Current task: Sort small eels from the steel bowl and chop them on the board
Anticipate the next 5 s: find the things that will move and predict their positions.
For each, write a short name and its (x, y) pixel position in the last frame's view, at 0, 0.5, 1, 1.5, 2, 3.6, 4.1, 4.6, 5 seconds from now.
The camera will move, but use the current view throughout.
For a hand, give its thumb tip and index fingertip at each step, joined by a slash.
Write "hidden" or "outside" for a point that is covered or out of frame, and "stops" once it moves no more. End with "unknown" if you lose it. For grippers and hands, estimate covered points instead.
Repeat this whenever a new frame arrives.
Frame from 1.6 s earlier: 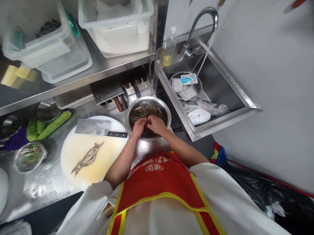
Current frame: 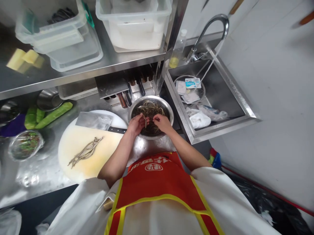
small eel bunch: (145, 120) (148, 121) (151, 116) (147, 116) (149, 117) (145, 111) (98, 144) (88, 150) hidden
left hand: (145, 114)/(144, 117) (148, 116)/(146, 117) (152, 114)/(149, 113) (150, 111)/(145, 111) (151, 115)/(144, 113) (152, 120)/(153, 118) (93, 153)/(95, 151) (80, 156)/(80, 156) (101, 134)/(102, 133)
right hand: (154, 120)/(153, 121) (154, 121)/(152, 121) (151, 115)/(149, 114) (148, 117)/(147, 117) (150, 115)/(148, 114) (143, 111)/(144, 108) (106, 134)/(105, 131) (99, 141)/(98, 135) (148, 115)/(145, 113)

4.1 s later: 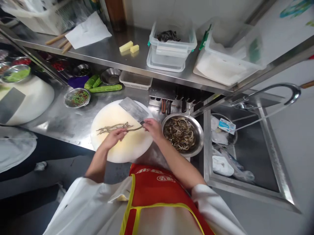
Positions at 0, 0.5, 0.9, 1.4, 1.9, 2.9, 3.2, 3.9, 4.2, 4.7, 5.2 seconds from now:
small eel bunch: (133, 129) (118, 127) hidden hidden hidden hidden hidden hidden hidden hidden hidden
small eel bunch: hidden hidden hidden (184, 131) (191, 132) (184, 135) (172, 130) (120, 126) hidden hidden hidden
left hand: (128, 133)/(127, 133) (109, 129)/(108, 128) (138, 122)/(137, 121) (181, 133)/(185, 130) (184, 136)/(185, 133) (182, 135)/(180, 129) (170, 135)/(173, 135) (111, 128)/(110, 129) (121, 122)/(120, 121) (186, 128)/(187, 131) (189, 128)/(187, 127)
right hand: (144, 124)/(144, 121) (130, 126)/(131, 121) (178, 129)/(176, 126) (187, 131)/(186, 130) (199, 129)/(199, 126) (189, 135)/(186, 134) (173, 124)/(171, 123) (135, 124)/(133, 123) (183, 125)/(182, 122) (194, 134)/(189, 132) (183, 151)/(179, 150)

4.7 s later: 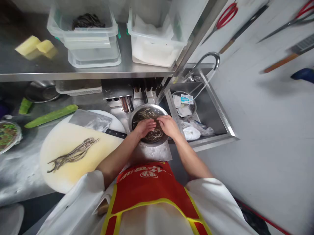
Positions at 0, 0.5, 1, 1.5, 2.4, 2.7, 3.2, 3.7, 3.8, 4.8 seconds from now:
small eel bunch: hidden (153, 127) (154, 123) (155, 127) (152, 128) (151, 128) (151, 129) (147, 127) (146, 127) (77, 150)
left hand: (152, 119)/(154, 121) (155, 118)/(153, 118) (156, 124)/(156, 124) (157, 125)/(156, 125) (155, 125)/(152, 125) (153, 129)/(153, 126) (153, 131)/(153, 130) (149, 125)/(146, 127) (149, 126)/(146, 127) (65, 160)/(63, 160)
right hand: (160, 122)/(155, 121) (157, 141)/(154, 142) (155, 122)/(153, 121) (155, 123)/(153, 123) (154, 125)/(151, 123) (153, 126)/(150, 126) (154, 128)/(152, 130) (153, 130)/(151, 132) (151, 128)/(147, 127) (91, 142)/(89, 142)

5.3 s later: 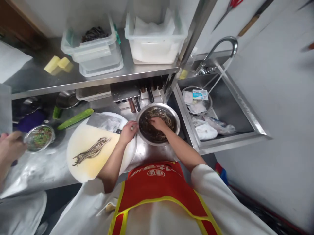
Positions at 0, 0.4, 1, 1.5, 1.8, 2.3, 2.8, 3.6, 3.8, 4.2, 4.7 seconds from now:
small eel bunch: hidden (158, 120) (164, 122) (156, 121) (155, 124) (113, 136) (89, 152) hidden hidden hidden hidden
left hand: (137, 125)/(138, 124) (157, 125)/(159, 122) (164, 126)/(162, 125) (155, 118)/(153, 118) (151, 116)/(151, 116) (96, 135)/(100, 135) unknown
right hand: (151, 122)/(149, 121) (160, 120)/(158, 118) (168, 113)/(166, 110) (162, 118)/(160, 113) (156, 131)/(155, 131) (125, 137)/(127, 141) (109, 140)/(105, 141) (158, 131)/(156, 129) (160, 132)/(159, 132) (164, 131)/(161, 128) (142, 129)/(140, 126)

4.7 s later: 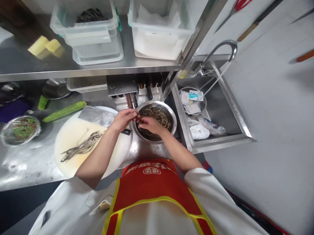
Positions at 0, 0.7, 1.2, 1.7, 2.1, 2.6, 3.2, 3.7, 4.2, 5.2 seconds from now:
small eel bunch: (137, 117) (137, 123) (142, 123) (152, 122) (150, 124) (144, 122) (147, 122) (149, 123) (150, 126) (148, 126)
left hand: (137, 114)/(136, 114) (133, 118)/(135, 117) (143, 118)/(143, 118) (151, 119)/(152, 119) (148, 119)/(151, 119) (144, 116)/(145, 116) (147, 117)/(147, 117) (148, 118)/(148, 117) (145, 116)/(146, 115) (147, 117)/(148, 120)
right hand: (139, 127)/(136, 124) (152, 135)/(150, 135) (153, 116)/(152, 116) (158, 117)/(157, 115) (155, 127)/(153, 124) (160, 125)/(157, 123) (156, 109)/(155, 109) (152, 114)/(153, 113) (160, 134)/(160, 133) (165, 121)/(166, 122)

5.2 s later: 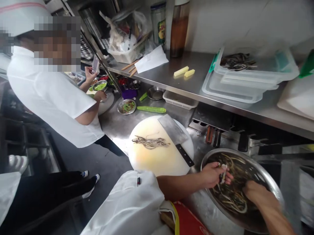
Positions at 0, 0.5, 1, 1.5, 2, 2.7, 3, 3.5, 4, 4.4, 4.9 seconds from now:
small eel bunch: (223, 176) (224, 173) (221, 172) (225, 173) (225, 174) (224, 173) (225, 175) (228, 180) (227, 179) (226, 170) (224, 170)
single small eel: hidden hidden (241, 190) (257, 186) (259, 182) (278, 184) (273, 180) (251, 178) (244, 185) hidden hidden
left hand: (229, 166)/(227, 170) (231, 165)/(229, 170) (229, 164)/(227, 168) (231, 165)/(229, 167) (232, 166)/(229, 168) (232, 167)/(229, 169) (233, 169)/(230, 170) (230, 171)/(234, 172) (231, 170)/(229, 169) (230, 160)/(230, 161) (230, 166)/(228, 165)

